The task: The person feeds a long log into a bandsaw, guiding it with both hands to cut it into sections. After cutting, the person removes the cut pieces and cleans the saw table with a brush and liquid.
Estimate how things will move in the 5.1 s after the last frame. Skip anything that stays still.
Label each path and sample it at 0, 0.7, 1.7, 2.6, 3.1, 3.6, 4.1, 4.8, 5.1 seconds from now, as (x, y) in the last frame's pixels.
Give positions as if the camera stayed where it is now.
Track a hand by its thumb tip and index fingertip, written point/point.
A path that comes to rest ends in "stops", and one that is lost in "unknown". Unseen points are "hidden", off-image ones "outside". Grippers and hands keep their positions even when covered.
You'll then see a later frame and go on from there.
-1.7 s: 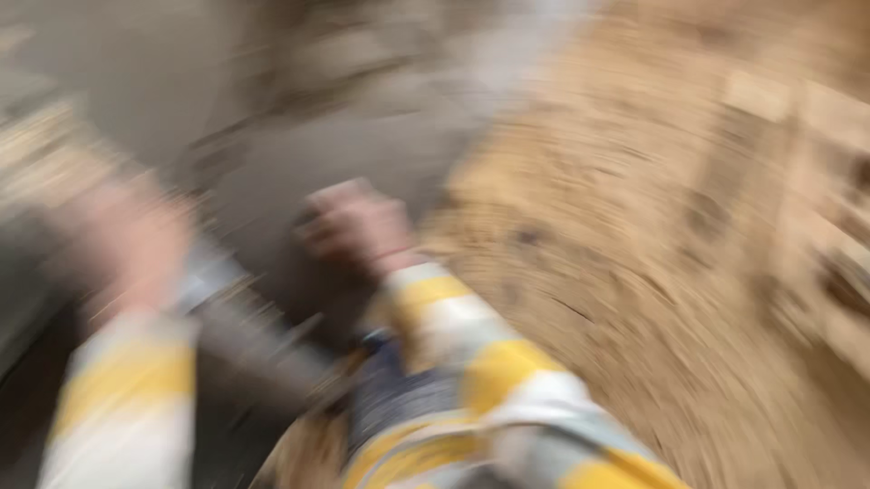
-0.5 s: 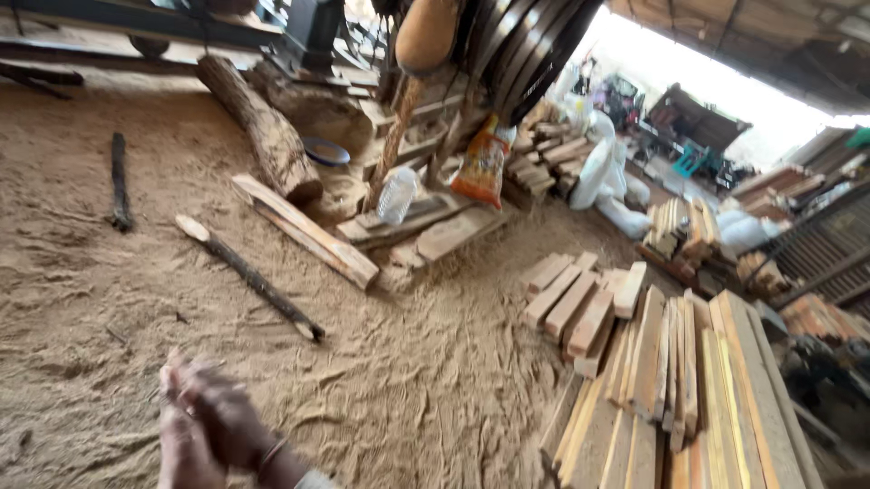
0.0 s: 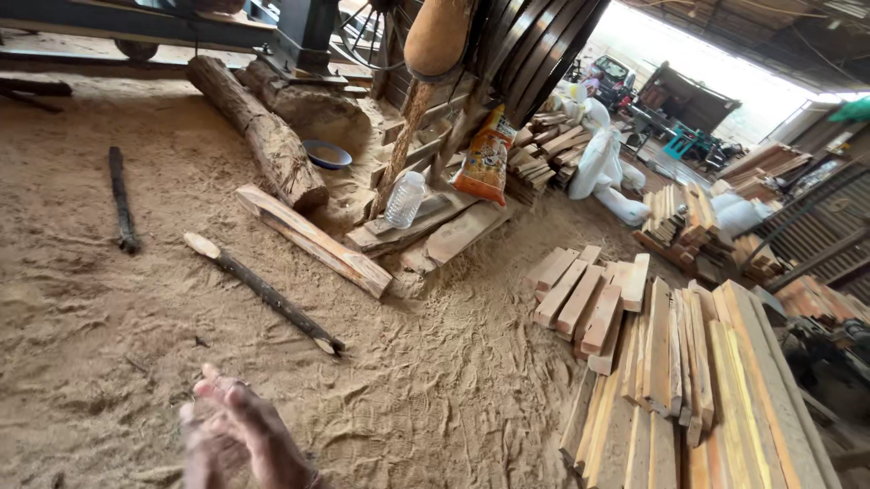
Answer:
left hand: (234, 393)/(245, 369) (162, 307)/(201, 301) (171, 327)/(155, 307) (223, 291)/(267, 289) (240, 325)/(246, 320) (117, 311)/(179, 289) (135, 339)/(183, 331) outside unknown
right hand: (231, 403)/(212, 386) (265, 274)/(188, 276) (162, 311)/(155, 307) (250, 316)/(239, 316) (268, 287)/(219, 289) (161, 300)/(170, 257) (147, 372)/(123, 346) outside outside

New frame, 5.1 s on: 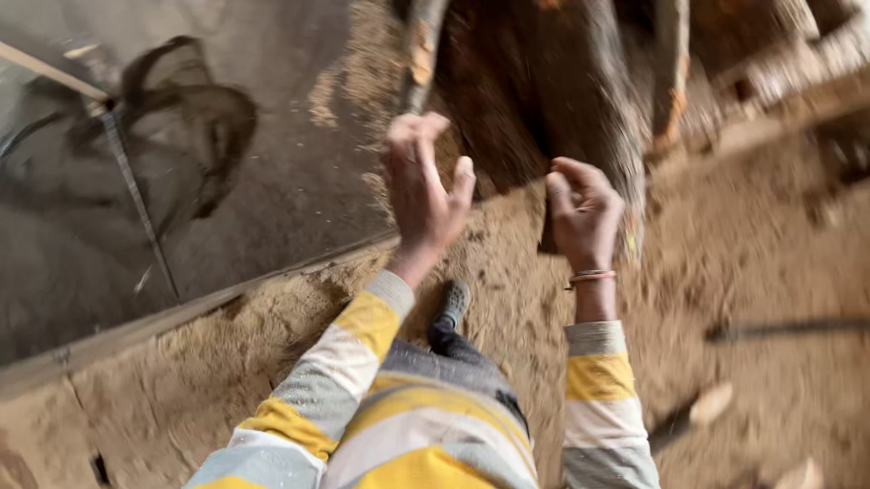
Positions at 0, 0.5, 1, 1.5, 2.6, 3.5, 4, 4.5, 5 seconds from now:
thin curved gray branch: (423, 48) (373, 36) (263, 194) (155, 366) (106, 185) (29, 198) outside (6, 128) hidden
left hand: (454, 156)/(435, 139) (327, 210)/(316, 208) (212, 423)/(189, 415) outside (265, 410)/(203, 390) (11, 329)/(22, 304) outside outside (243, 256)/(253, 252)
right hand: (554, 176)/(559, 162) (407, 160)/(402, 158) (228, 276)/(207, 295) outside (184, 367)/(187, 296) (8, 300)/(53, 229) outside/(26, 184) (71, 231)/(89, 225) (424, 119)/(464, 56)

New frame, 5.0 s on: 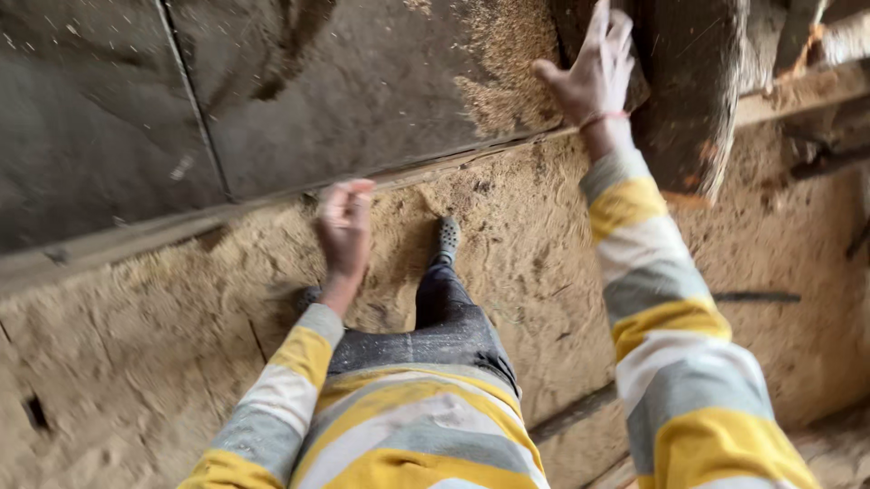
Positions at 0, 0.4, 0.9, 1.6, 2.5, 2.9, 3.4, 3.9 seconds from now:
thick dark rough-barked log: (591, 34) (573, 2) (497, 89) (256, 255) outside outside outside outside
left hand: (357, 192)/(364, 188) (451, 198)/(455, 195) (455, 208)/(463, 190) (283, 380)/(329, 354) (93, 330)/(107, 276) (84, 360)/(21, 262) (74, 295)/outside outside
right hand: (538, 65)/(602, 1) (536, 58)/outside (468, 164)/(488, 130) (266, 360)/(344, 277) (30, 236)/(138, 159) (32, 238)/(62, 127) (11, 180)/(43, 64) outside

